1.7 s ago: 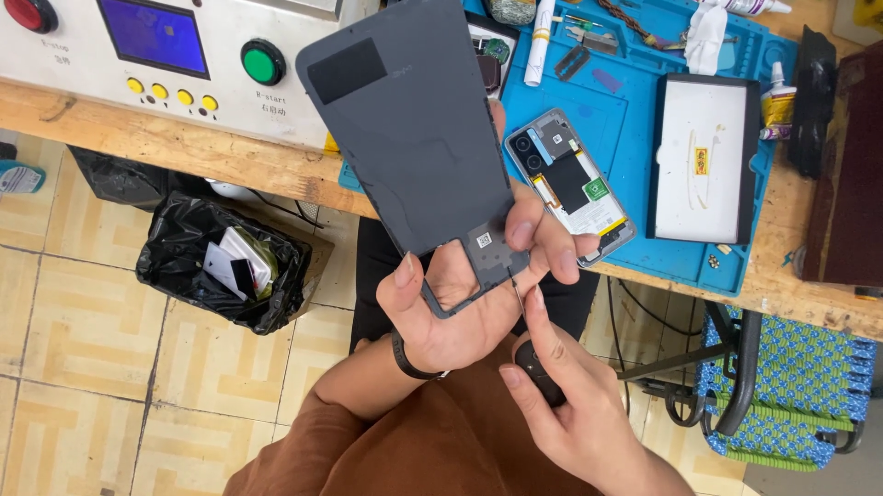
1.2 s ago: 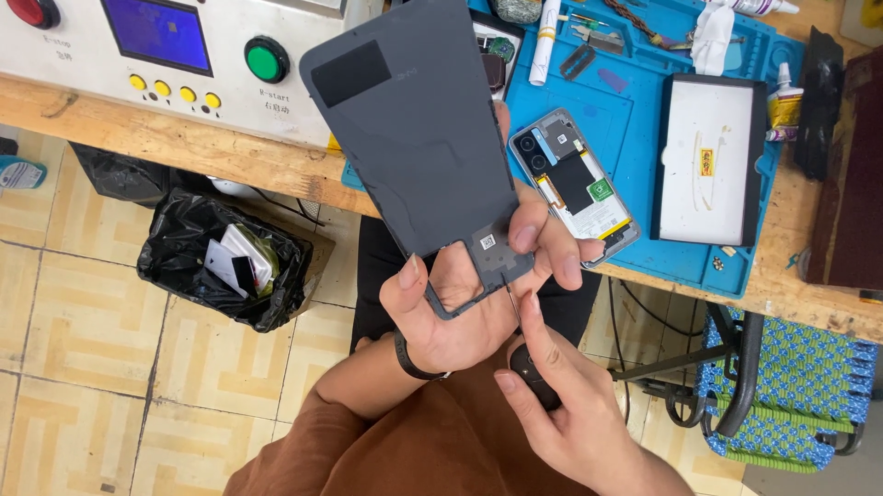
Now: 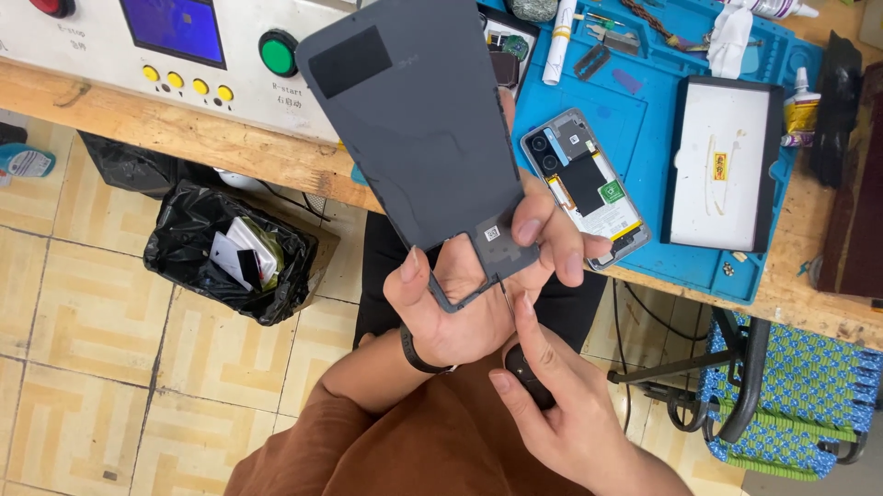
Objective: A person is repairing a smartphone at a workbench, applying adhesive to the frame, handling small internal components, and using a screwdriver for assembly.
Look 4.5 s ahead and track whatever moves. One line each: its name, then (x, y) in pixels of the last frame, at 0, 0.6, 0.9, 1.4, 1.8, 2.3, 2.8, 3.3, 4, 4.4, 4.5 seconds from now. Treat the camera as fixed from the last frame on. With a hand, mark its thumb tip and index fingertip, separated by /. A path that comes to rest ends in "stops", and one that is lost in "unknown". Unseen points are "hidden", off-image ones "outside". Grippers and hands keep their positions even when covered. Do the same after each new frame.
phone back cover: (421, 141) (421, 144) (415, 141) (426, 129) (421, 131) (397, 139) (414, 139) (421, 137) (671, 67) (648, 115) (648, 115)
black electric screwdriver tool: (528, 373) (526, 374) (523, 371) (521, 366) (524, 368) (521, 379) (521, 377) (517, 381) (675, 401) (716, 421) (705, 438)
left hand: (414, 247)/(518, 198) (417, 247)/(519, 205) (416, 247)/(510, 175) (419, 238)/(508, 134) (413, 237)/(517, 169) (397, 244)/(480, 120) (409, 244)/(510, 159) (412, 246)/(509, 130) (651, 119)/(640, 151) (767, 236)/(806, 155) (689, 395)/(691, 373)
right hand: (500, 373)/(524, 302) (498, 372)/(522, 297) (495, 371)/(518, 294) (493, 364)/(519, 288) (494, 367)/(520, 292) (491, 381)/(516, 306) (493, 378)/(516, 303) (489, 381)/(511, 305) (647, 387)/(654, 305) (681, 416)/(673, 342) (669, 445)/(648, 375)

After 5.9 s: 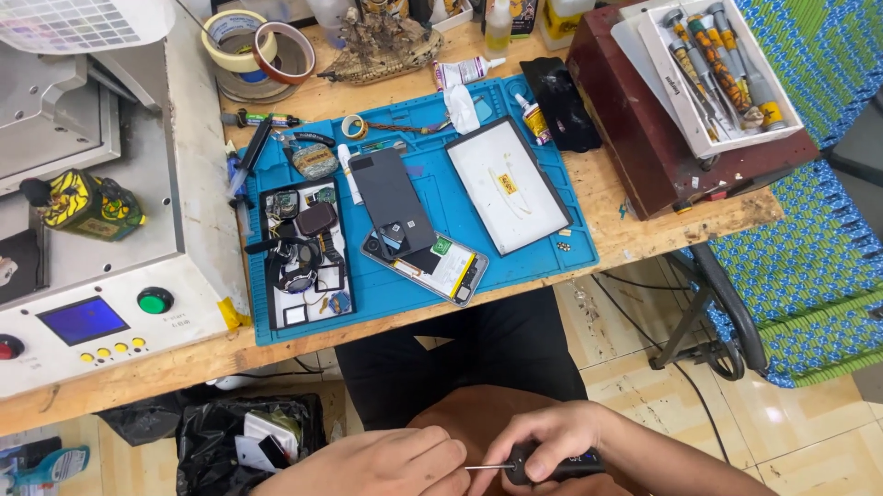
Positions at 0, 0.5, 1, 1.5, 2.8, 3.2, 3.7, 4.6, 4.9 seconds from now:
black electric screwdriver tool: (549, 464) (538, 451) (548, 483) (406, 443) (424, 452) (426, 438) (446, 439) (438, 436) (433, 440)
small razor blade: hidden hidden hidden hidden (385, 110) (469, 372) (449, 382) (432, 376) (434, 379)
left hand: (449, 480)/(444, 478) (432, 465)/(444, 437) outside (360, 398)/(351, 353) (415, 376)/(431, 375) (455, 387)/(436, 345) (465, 397)/(456, 375) (450, 391)/(448, 378) (446, 391)/(447, 383)
right hand: (534, 475)/(477, 491) (515, 478)/(457, 479) outside (417, 463)/(407, 409) (409, 114)/(415, 115) (487, 364)/(487, 328) (461, 381)/(455, 371) (438, 380)/(432, 372) (446, 375)/(440, 368)

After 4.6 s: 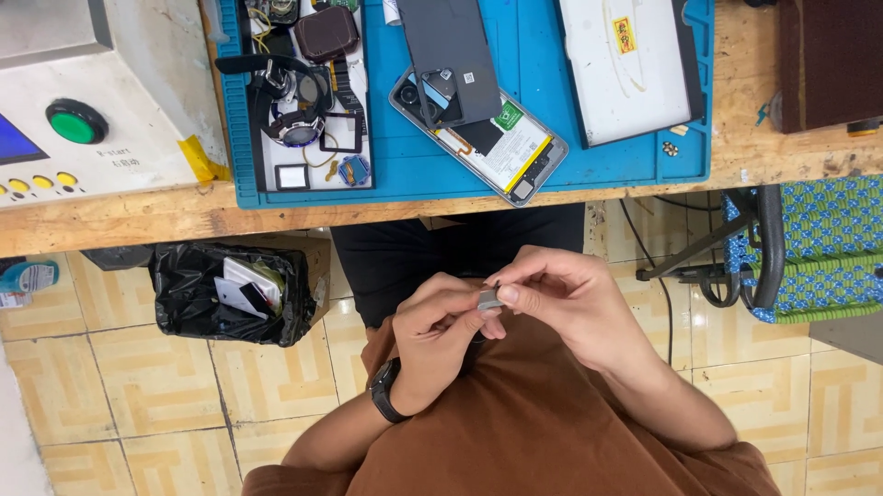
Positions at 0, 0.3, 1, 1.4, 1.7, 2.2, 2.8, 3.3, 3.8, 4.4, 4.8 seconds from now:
black electric screwdriver tool: (470, 355) (465, 359) (455, 366) (447, 371) (446, 381) (426, 339) (495, 387) (490, 389) (528, 391) (527, 380) (652, 274)
small razor blade: (488, 299) (486, 297) (480, 289) outside outside outside stops
left hand: (491, 307)/(491, 293) (486, 306)/(489, 298) (488, 301)/(477, 299) (423, 301)/(448, 303) (412, 319)/(440, 321) (373, 294)/(395, 286) (337, 336)/(360, 334) (325, 337)/(346, 340) (357, 363)/(379, 354) (376, 335)/(374, 338) (168, 296)/(197, 316)
right hand: (486, 298)/(479, 288) (493, 291)/(487, 281) (493, 285)/(481, 277) outside outside (420, 374)/(399, 300) (437, 367)/(435, 402) (435, 368)/(430, 403) (456, 383)/(463, 404) (463, 378)/(468, 395) (637, 285)/(616, 254)

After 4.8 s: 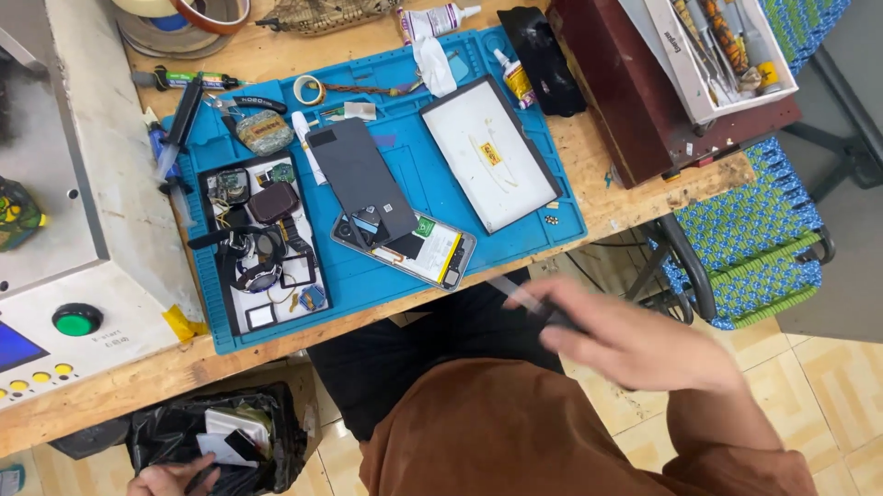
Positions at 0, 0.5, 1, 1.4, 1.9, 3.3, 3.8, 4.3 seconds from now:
phone back cover: (362, 182) (362, 182) (362, 182) (362, 182) (362, 182) (580, 449) (578, 431) (562, 418)
black electric screwdriver tool: (555, 317) (589, 191) (589, 196) stops
left hand: (150, 459)/(181, 474) (229, 459)/(219, 439) (346, 242)/(357, 228) (350, 237)/(352, 242) (245, 435)/(254, 424) (417, 281)/(414, 237) (412, 270)/(422, 248) (420, 265)/(425, 258)
right hand: (542, 329)/(524, 308) (584, 200)/(595, 176) (529, 207)/(532, 170) (513, 231)/(520, 225) (363, 192)/(375, 139) (619, 438)/(569, 440) (604, 412)/(566, 424) (582, 391)/(539, 393)

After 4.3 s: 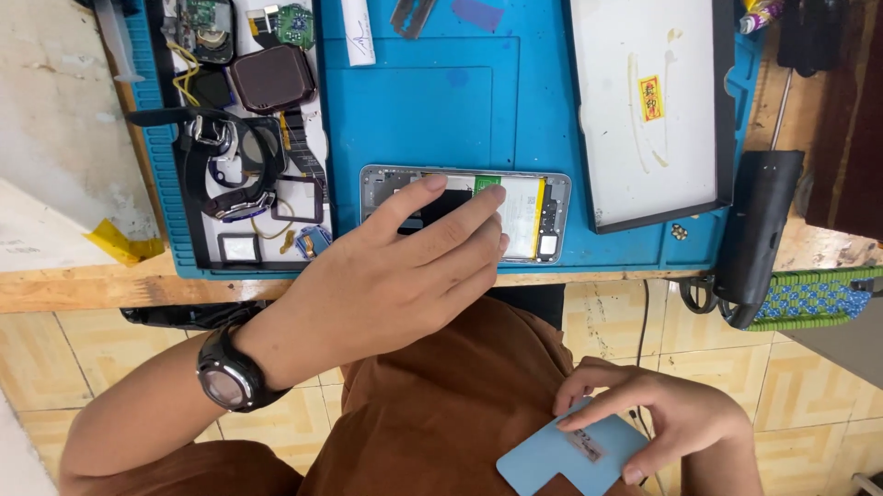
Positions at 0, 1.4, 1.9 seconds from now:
phone back cover: (574, 455) (482, 206) (469, 209)
opened smartphone body: (465, 215) (367, 219) hidden
left hand: (478, 257)/(488, 247) (540, 365)/(511, 294) (364, 255)/(352, 227)
right hand: (626, 478)/(564, 435) (505, 265)/(469, 206) (485, 257)/(455, 209)

